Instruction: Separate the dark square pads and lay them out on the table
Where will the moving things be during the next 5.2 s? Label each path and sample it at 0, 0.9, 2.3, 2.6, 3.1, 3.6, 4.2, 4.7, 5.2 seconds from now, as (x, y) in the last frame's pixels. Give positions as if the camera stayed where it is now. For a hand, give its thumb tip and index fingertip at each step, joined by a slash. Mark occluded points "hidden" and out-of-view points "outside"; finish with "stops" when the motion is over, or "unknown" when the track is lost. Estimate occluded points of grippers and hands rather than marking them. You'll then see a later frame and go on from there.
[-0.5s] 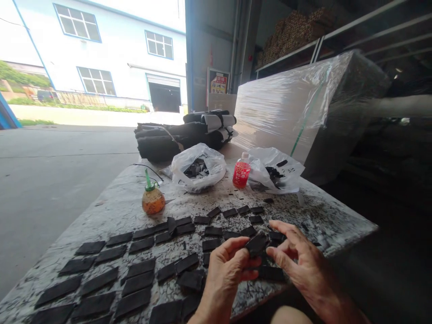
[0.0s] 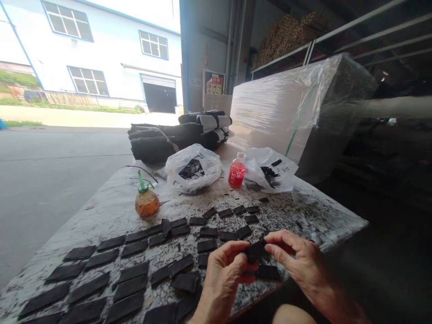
dark fabric pad: (256, 250) (254, 262) (245, 297) (243, 296) (239, 296) (233, 303) outside outside outside
left hand: (248, 251)/(250, 247) (252, 264)/(252, 261) (243, 290)/(245, 305) (242, 289)/(246, 307) (239, 293)/(241, 309) (230, 292)/(231, 306) (232, 312)/outside outside outside
right hand: (269, 245)/(264, 243) (264, 265)/(264, 272) (251, 291)/(249, 286) (251, 295)/(247, 290) (244, 303)/(242, 289) (244, 310)/(239, 294) outside outside outside

